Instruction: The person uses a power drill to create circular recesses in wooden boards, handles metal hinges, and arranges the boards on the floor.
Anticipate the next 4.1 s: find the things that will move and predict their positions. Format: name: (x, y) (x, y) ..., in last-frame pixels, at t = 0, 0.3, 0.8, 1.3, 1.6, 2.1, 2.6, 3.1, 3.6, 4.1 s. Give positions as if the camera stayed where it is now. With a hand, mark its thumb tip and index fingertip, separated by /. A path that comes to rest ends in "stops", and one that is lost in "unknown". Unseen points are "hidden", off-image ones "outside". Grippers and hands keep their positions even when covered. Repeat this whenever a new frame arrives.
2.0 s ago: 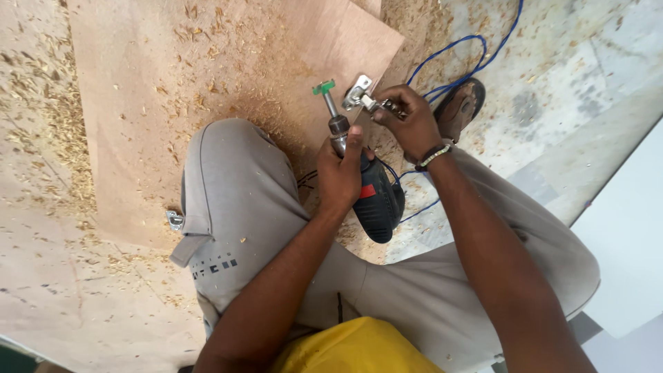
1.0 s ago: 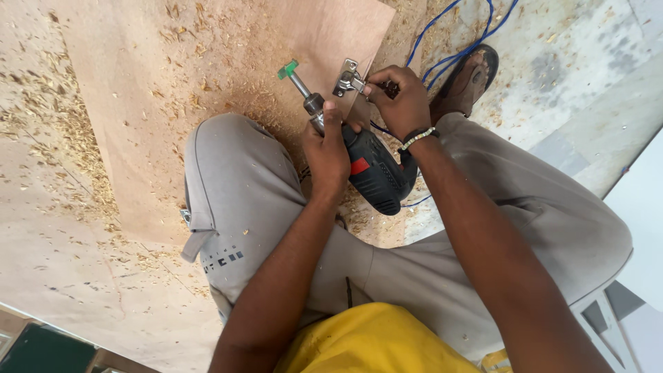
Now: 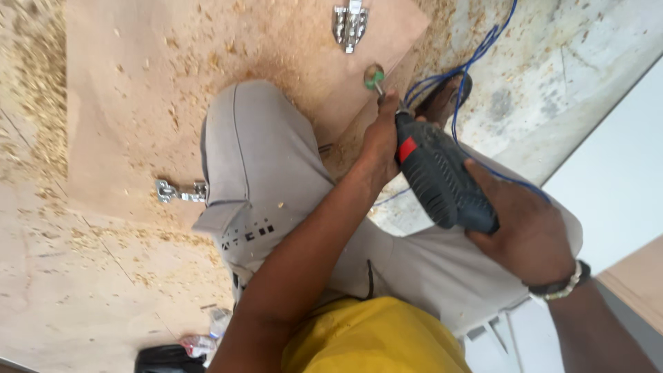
dark power drill with green bit: (430, 166) (437, 155) (436, 152) (436, 142) (438, 138) (442, 133) (440, 130) (428, 133) stops
left hand: (390, 90)/(410, 111) (390, 82)/(417, 102) (387, 85)/(412, 104) (404, 79)/(423, 90) (413, 84)/(427, 84) (410, 78)/(427, 80) (413, 90)/(436, 99) (400, 92)/(428, 97) (395, 97)/(434, 99) (392, 93)/(437, 90)
right hand: (468, 228)/(471, 161) (476, 220)/(473, 146) (482, 211)/(472, 137) (475, 204)/(475, 127) (471, 194)/(471, 120) (481, 186)/(474, 111) (479, 178)/(468, 108) (470, 177)/(453, 111) (472, 181)/(450, 116) (471, 174)/(451, 111)

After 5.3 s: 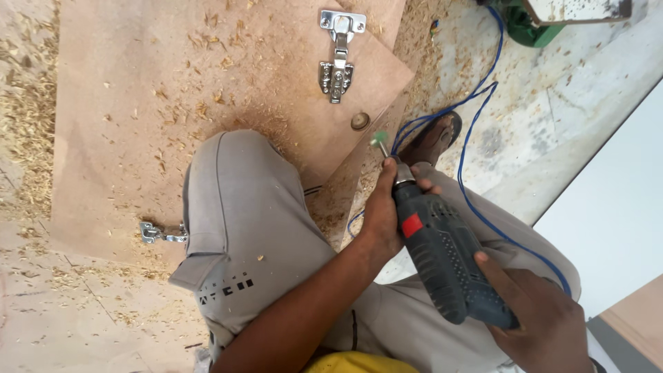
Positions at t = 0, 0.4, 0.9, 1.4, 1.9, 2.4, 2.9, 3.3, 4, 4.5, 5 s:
dark power drill with green bit: (435, 238) (423, 218) (415, 203) (412, 188) (415, 191) (430, 205) (344, 236) (304, 205) (312, 201) (315, 195) (318, 200)
silver metal cabinet hinge: (340, 54) (340, 54) (340, 54) (340, 54) (340, 54) (340, 54) (340, 54) (333, 54) (366, 132) (364, 125) (368, 121)
left hand: (384, 158)/(418, 171) (373, 144)/(399, 160) (361, 136)/(392, 150) (364, 124)/(386, 139) (359, 133)/(393, 144) (379, 136)/(404, 150) (338, 204)/(356, 179) (298, 164)/(307, 144) (315, 156)/(314, 140) (316, 153)/(312, 139) (314, 148)/(315, 142)
right hand: (491, 312)/(482, 250) (482, 287)/(464, 224) (465, 266)/(453, 198) (464, 235)/(439, 178) (488, 232)/(435, 173) (512, 270)/(469, 205) (399, 337)/(394, 267) (321, 79)/(353, 59) (372, 146)/(374, 130) (369, 137)/(376, 125) (376, 132)/(384, 120)

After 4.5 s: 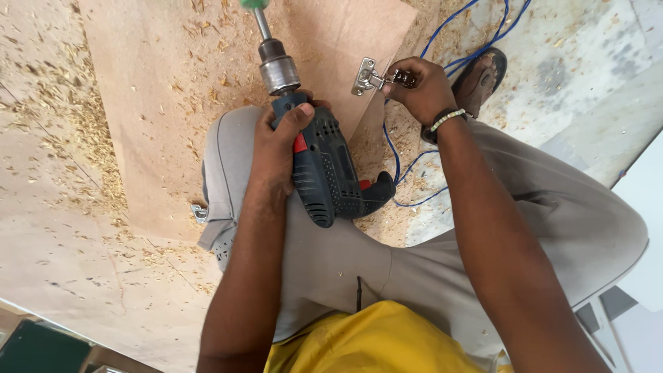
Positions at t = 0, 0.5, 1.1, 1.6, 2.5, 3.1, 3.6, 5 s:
dark power drill with green bit: (319, 153) (322, 156) (344, 137) (470, 86) (416, 86) (407, 118) stops
silver metal cabinet hinge: (380, 79) (381, 73) outside stops
plywood board with two recesses and arc print: (233, 78) (233, 78) (233, 78) (233, 78) (233, 78) (230, 200) (74, 216) (97, 254)
left hand: (308, 109)/(309, 97) (306, 104)/(313, 99) (328, 91)/(328, 92) (378, 116)/(319, 95) (348, 118)/(314, 92) (320, 267)/(284, 225) (155, 287)/(33, 279) outside
right hand: (384, 90)/(391, 76) (388, 82)/(395, 67) (369, 64)/(368, 32) (439, 98)/(464, 79) (416, 81)/(436, 62) (506, 99)/(382, 104) (214, 271)/(203, 215) (212, 333)/(202, 326)

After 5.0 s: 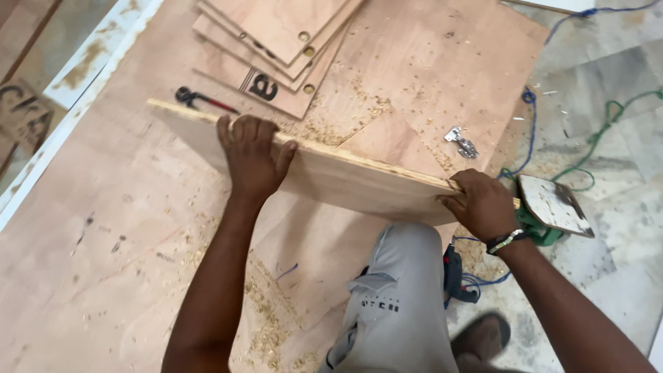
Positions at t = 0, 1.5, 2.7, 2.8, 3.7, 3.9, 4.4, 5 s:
plywood board with two recesses and arc print: (331, 178) (320, 184) (341, 198) (345, 191) (304, 7) (302, 16) (283, 35) outside
left hand: (295, 141)/(273, 128) (256, 240)/(217, 241) (263, 286)/(250, 281) (241, 279)/(228, 280) (253, 62)/(242, 79) (254, 70)/(251, 87) (270, 58)/(262, 71) (342, 7)/outside
right hand: (439, 202)/(454, 187) (450, 150)/(460, 132) (401, 199)/(395, 205) (402, 188)/(399, 195) (377, 4)/(377, 8) (378, 39)/(392, 34) (394, 53)/(414, 39) (393, 54)/(413, 39)

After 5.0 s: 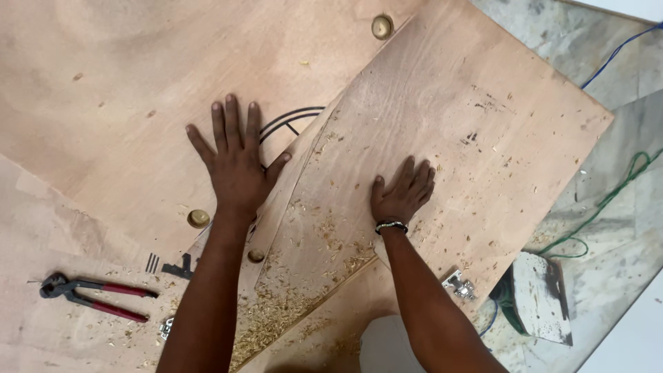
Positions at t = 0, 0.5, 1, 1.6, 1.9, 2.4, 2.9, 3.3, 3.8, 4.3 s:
plywood board with two recesses and arc print: (192, 78) (174, 57) (219, 64) (219, 64) (219, 64) hidden hidden hidden hidden hidden
plain plywood board with blue mark: (331, 337) (331, 337) (331, 337) (331, 337) (331, 337) (331, 337) (317, 346) (312, 357) outside outside
left hand: (292, 153)/(252, 105) (296, 126)/(252, 82) outside outside outside outside outside outside outside outside
right hand: (381, 177)/(413, 158) (382, 176)/(416, 156) (399, 217)/(414, 198) outside unknown

